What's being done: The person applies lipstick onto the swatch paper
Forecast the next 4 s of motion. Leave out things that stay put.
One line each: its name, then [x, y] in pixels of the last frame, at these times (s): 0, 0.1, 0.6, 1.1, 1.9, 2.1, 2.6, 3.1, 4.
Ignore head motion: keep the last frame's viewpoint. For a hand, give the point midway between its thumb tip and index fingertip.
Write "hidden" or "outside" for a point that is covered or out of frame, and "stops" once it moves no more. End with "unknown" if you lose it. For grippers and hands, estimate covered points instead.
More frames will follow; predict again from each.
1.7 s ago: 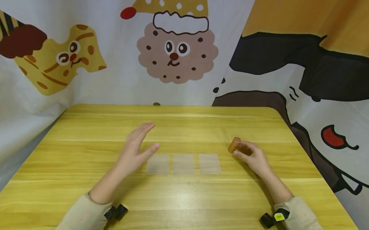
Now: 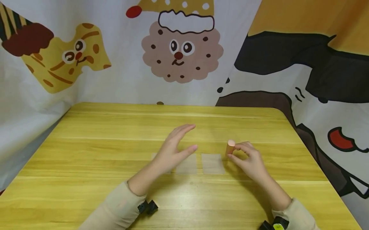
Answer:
red lipstick in copper tube: [229, 154] [228, 154] [225, 158] [222, 162] [218, 165] [218, 165] [218, 164] [221, 163] [224, 159]
copper lipstick cap: [231, 146] [229, 147] [225, 150] [220, 156] [213, 160] [213, 160] [212, 160] [212, 159] [186, 132]
right hand: [232, 154] [230, 154] [227, 158] [224, 163] [218, 168] [218, 169] [219, 168] [221, 166] [227, 162]

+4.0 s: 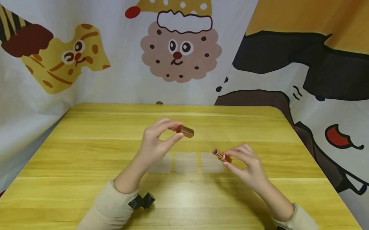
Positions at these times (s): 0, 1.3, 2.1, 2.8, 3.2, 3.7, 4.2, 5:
copper lipstick cap: [185, 131] [146, 121] [142, 129] [141, 134] stops
left hand: [184, 131] [148, 118] [144, 126] [144, 132] [144, 133] [144, 133] [145, 127] [161, 122]

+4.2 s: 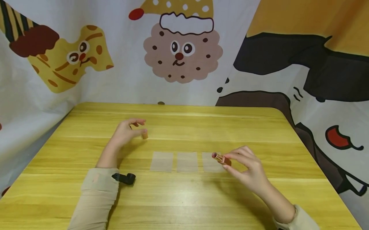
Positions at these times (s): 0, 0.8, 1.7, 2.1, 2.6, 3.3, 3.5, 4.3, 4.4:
left hand: [147, 126] [163, 121] [190, 141] [202, 150] [211, 159] [216, 165] stops

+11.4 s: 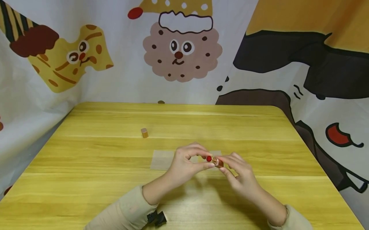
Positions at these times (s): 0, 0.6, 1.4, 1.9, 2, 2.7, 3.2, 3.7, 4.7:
red lipstick in copper tube: [216, 162] [216, 162] [216, 162] [217, 163] [217, 163] [222, 156] [221, 155] [210, 153] [187, 157]
left hand: [214, 164] [215, 165] [215, 165] [215, 164] [216, 164] [210, 153] [191, 148] [169, 149] [158, 156]
right hand: [219, 164] [219, 164] [219, 165] [220, 166] [220, 166] [227, 160] [225, 158] [214, 156] [190, 161]

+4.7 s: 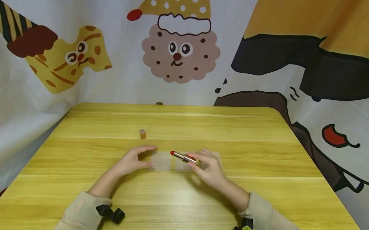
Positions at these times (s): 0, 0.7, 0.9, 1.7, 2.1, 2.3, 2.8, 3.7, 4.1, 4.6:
red lipstick in copper tube: [185, 158] [180, 157] [177, 155] [169, 155] [168, 154] [168, 154] [168, 155] [169, 157] [170, 159] [170, 161]
right hand: [189, 162] [183, 161] [181, 160] [172, 156] [171, 155] [170, 155] [170, 156] [170, 158] [171, 159] [172, 160]

